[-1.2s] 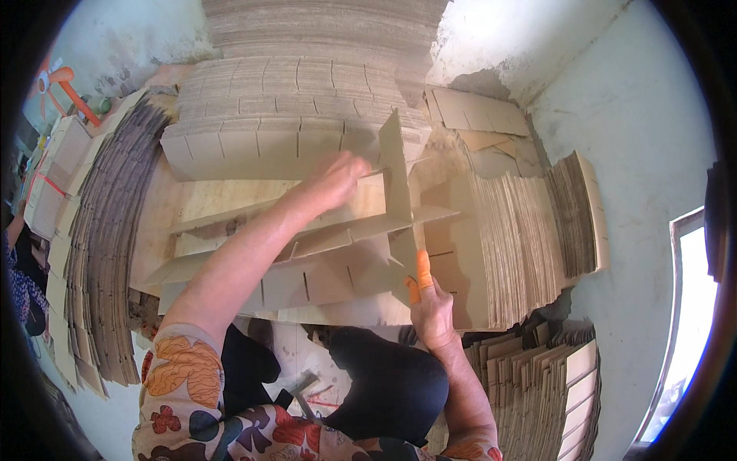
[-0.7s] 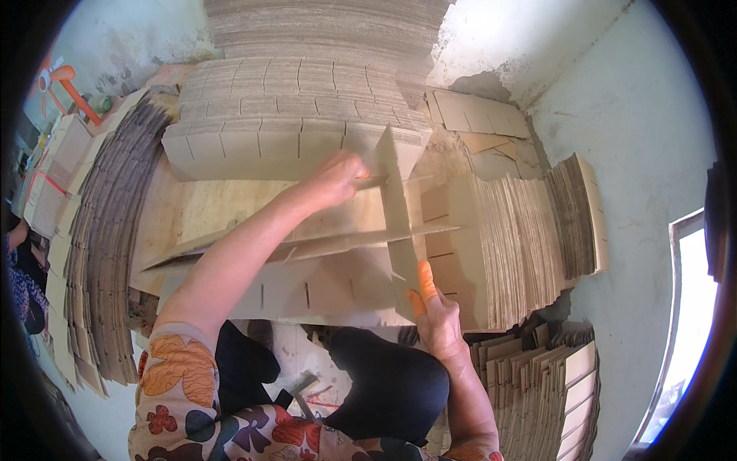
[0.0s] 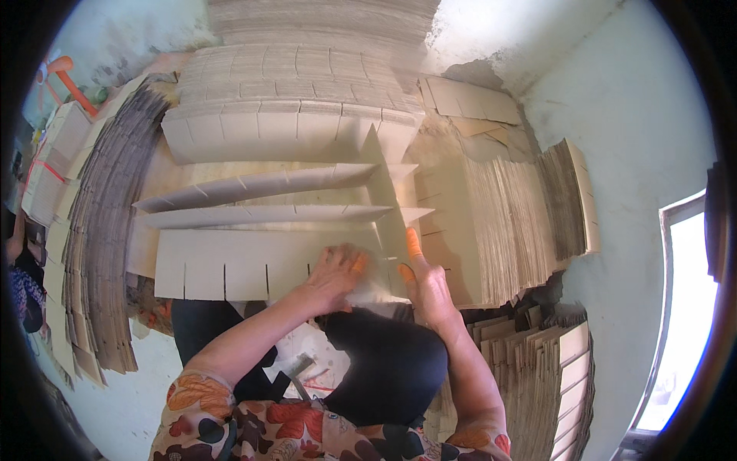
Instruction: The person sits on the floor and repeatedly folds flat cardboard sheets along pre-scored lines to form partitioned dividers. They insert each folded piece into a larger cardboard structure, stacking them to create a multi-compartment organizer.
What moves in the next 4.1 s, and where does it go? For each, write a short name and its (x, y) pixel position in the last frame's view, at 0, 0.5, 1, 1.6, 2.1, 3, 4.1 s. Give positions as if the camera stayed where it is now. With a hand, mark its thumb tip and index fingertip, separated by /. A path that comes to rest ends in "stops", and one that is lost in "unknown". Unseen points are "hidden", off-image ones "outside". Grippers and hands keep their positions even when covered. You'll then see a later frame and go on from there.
long slotted cardboard strip: (282, 181) (275, 180) (274, 171) (274, 167) (268, 172) (277, 156) (229, 161)
slotted cardboard divider grid: (311, 213) (303, 210) (293, 203) (293, 199) (287, 202) (289, 178) (282, 184)
long slotted cardboard strip: (271, 265) (268, 271) (256, 299) (246, 299) (242, 289) (242, 289) (251, 281)
left hand: (349, 305)/(365, 257) (346, 302)/(358, 284) (350, 292)/(355, 283) (321, 323)/(326, 304) (305, 299)/(311, 295) (303, 298)/(305, 291) (336, 269)/(338, 259)
right hand: (407, 274)/(414, 235) (401, 273)/(406, 224) (407, 259)/(409, 212) (415, 246)/(411, 212) (393, 219)/(411, 163) (386, 202)/(387, 152) (393, 190)/(408, 111)

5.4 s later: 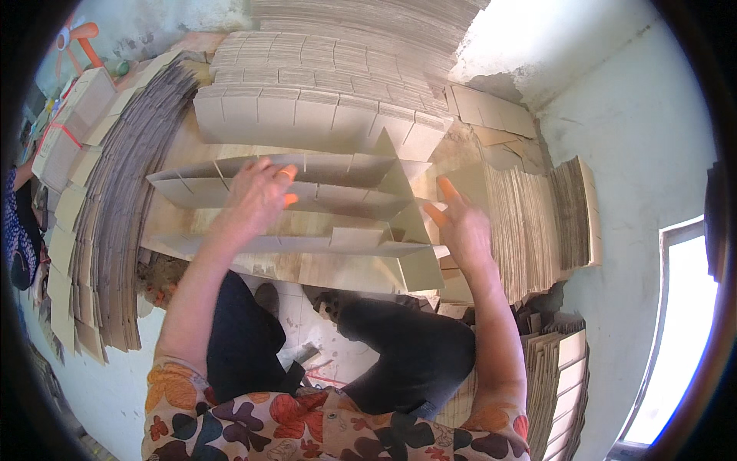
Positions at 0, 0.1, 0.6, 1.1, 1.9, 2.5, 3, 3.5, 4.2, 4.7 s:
slotted cardboard divider grid: (317, 199) (313, 200) (325, 212) (323, 212) (318, 217) (310, 216) (309, 214) (313, 220) (316, 220) (301, 217)
long slotted cardboard strip: (294, 244) (294, 244) (294, 244) (301, 249) (292, 264) (292, 263) (293, 259) (294, 261) (304, 263) (295, 258)
short slotted cardboard strip: hidden hidden (465, 222) (478, 220) (431, 205) (407, 205) (389, 205) (376, 221) (381, 231) hidden
short slotted cardboard strip: hidden hidden hidden hidden hidden hidden (472, 229) (472, 229) (489, 230) (380, 215)
left hand: (290, 198)/(292, 172) (267, 193)/(267, 181) (271, 218)/(282, 192) (353, 245)/(349, 240) (353, 252)/(353, 255) (354, 253)/(352, 255) (357, 250)/(356, 250) (359, 252)/(356, 254) (343, 260)/(343, 234) (321, 254)/(318, 250)
right hand: (424, 215)/(444, 177) (433, 240)/(449, 207) (464, 262)/(477, 239) (490, 254)/(507, 252) (463, 250)/(482, 221) (440, 248)/(450, 223) (420, 243)/(425, 214) (401, 260)/(406, 248) (507, 254)/(522, 255) (423, 258)/(442, 218)

